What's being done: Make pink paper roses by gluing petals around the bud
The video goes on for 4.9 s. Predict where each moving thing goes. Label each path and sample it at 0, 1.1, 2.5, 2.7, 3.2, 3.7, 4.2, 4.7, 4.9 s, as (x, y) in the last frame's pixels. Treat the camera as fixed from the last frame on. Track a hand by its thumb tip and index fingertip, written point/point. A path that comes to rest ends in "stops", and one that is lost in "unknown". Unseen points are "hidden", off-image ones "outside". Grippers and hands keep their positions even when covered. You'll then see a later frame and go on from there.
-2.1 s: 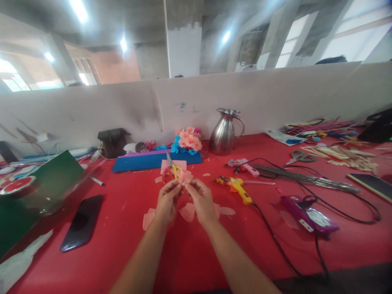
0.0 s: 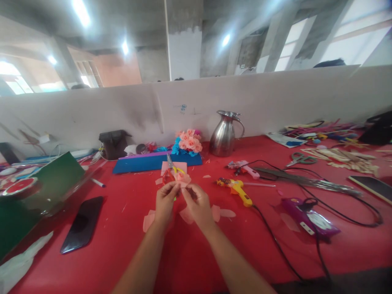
pink paper rose on a stem: (183, 180) (178, 181) (188, 193) (188, 192) (188, 193) (188, 187) (187, 193) stops
yellow hot glue gun: (239, 189) (241, 182) (206, 199) (204, 198) (206, 199) (224, 192) (208, 198) stops
left hand: (180, 185)/(181, 184) (177, 185)/(178, 187) (185, 198)/(188, 201) (184, 197)/(187, 200) (184, 198)/(188, 200) (183, 192)/(186, 193) (182, 198)/(186, 202) stops
right hand: (184, 189)/(182, 190) (236, 187)/(235, 183) (208, 205)/(210, 202) (206, 205)/(210, 203) (207, 206)/(211, 204) (222, 198)/(223, 194) (208, 205)/(210, 202) (205, 204)/(210, 203) (208, 206)/(213, 206)

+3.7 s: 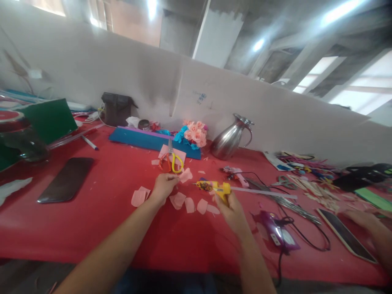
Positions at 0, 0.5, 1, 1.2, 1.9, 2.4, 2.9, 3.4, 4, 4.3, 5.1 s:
pink paper rose on a stem: (185, 176) (182, 181) (182, 180) (182, 181) (189, 164) (193, 168) (195, 170) (195, 170) (197, 171) (197, 171) (190, 172)
yellow hot glue gun: (222, 190) (204, 192) (200, 191) (202, 192) (234, 191) stops
left hand: (179, 179)/(181, 181) (176, 184)/(178, 189) (177, 185)/(179, 189) (176, 186)/(178, 189) (184, 171)/(185, 172) (187, 175)/(188, 173) (188, 177)/(190, 175) (188, 178)/(190, 174) (189, 178)/(191, 174) (189, 179)/(191, 175) (185, 177)/(184, 181)
right hand: (217, 196)/(217, 192) (201, 197)/(202, 195) (198, 196)/(201, 196) (200, 198)/(203, 200) (210, 182)/(208, 183) (189, 173)/(187, 169) (192, 175)/(189, 172) (192, 176)/(190, 173) (193, 176)/(193, 176) (193, 176)/(193, 176) (194, 180)/(204, 178)

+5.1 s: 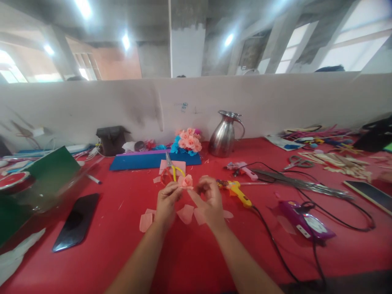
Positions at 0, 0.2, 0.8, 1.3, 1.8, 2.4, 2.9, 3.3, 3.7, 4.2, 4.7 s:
left hand: (183, 189)/(183, 193) (183, 189)/(183, 193) (184, 190)/(185, 190) (184, 190)/(186, 188) (184, 191)/(185, 189) (184, 191)/(185, 190) (185, 192)/(185, 191) (185, 191)/(184, 189) (184, 191)/(183, 188) (181, 189)/(181, 185) (182, 187)/(182, 183)
right hand: (191, 190)/(200, 185) (189, 192)/(194, 191) (196, 196)/(194, 195) (192, 198)/(184, 194) (191, 201)/(184, 195) (194, 193)/(194, 195) (194, 191)/(196, 200) (194, 190)/(194, 193) (193, 191)/(194, 194) (187, 190)/(188, 188) (182, 188)/(182, 185)

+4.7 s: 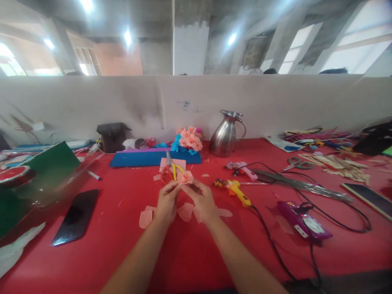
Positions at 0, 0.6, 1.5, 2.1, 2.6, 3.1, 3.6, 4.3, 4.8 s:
pink paper rose on a stem: (186, 178) (188, 177) (191, 179) (190, 180) (189, 185) (183, 185) (184, 179) (181, 185) (179, 181)

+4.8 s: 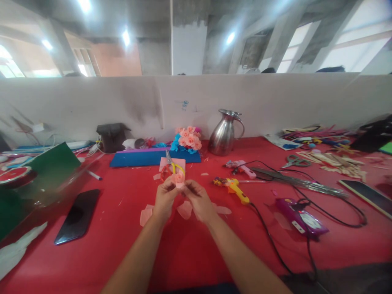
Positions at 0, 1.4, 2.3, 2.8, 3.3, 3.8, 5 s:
pink paper rose on a stem: (178, 180) (174, 174) (180, 175) (173, 172) (180, 177) (183, 179) (181, 184)
yellow hot glue gun: (235, 186) (235, 186) (235, 186) (235, 186) (235, 186) (235, 186) (215, 184)
pink paper petal: hidden (187, 209) (187, 206) (191, 191) (184, 194) (191, 187) (190, 191)
left hand: (184, 187)/(183, 186) (178, 182)/(178, 184) (182, 184)/(182, 187) (177, 180)/(176, 185) (184, 184)/(179, 188) (186, 189)/(181, 191) (184, 191)/(180, 192)
right hand: (183, 187)/(182, 189) (212, 197)/(210, 198) (195, 208)/(188, 210) (192, 191)/(194, 192) (195, 184)/(196, 188) (197, 187)/(195, 187) (212, 192)/(211, 191)

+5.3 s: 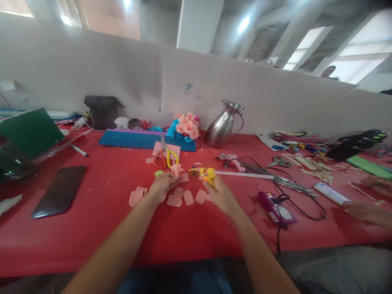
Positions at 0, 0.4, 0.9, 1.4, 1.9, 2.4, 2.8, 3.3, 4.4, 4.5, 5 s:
pink paper rose on a stem: (176, 170) (176, 170) (177, 170) (176, 171) (176, 171) (177, 171) (175, 165) (177, 162) (183, 164) stops
yellow hot glue gun: (208, 175) (203, 177) (206, 179) (206, 174) (218, 173) (211, 174) (218, 176) (222, 181) stops
pink paper petal: (184, 177) (184, 178) (184, 178) (184, 178) (184, 179) (184, 178) (183, 170) (190, 168) stops
left hand: (178, 177)/(174, 177) (179, 177)/(173, 178) (179, 177)/(174, 177) (179, 177)/(174, 177) (178, 177)/(175, 177) (179, 178)/(175, 178) (178, 172)/(174, 174) (180, 172)/(176, 171) (183, 172)/(180, 172) (183, 172)/(181, 173) (184, 176)/(183, 175)
right hand: (205, 181)/(205, 176) (202, 183)/(205, 180) (204, 185)/(208, 183) (203, 179)/(206, 177) (213, 177)/(213, 173) (207, 179)/(208, 176) (220, 180)/(221, 185) (193, 175)/(188, 169) (185, 169)/(186, 169) stops

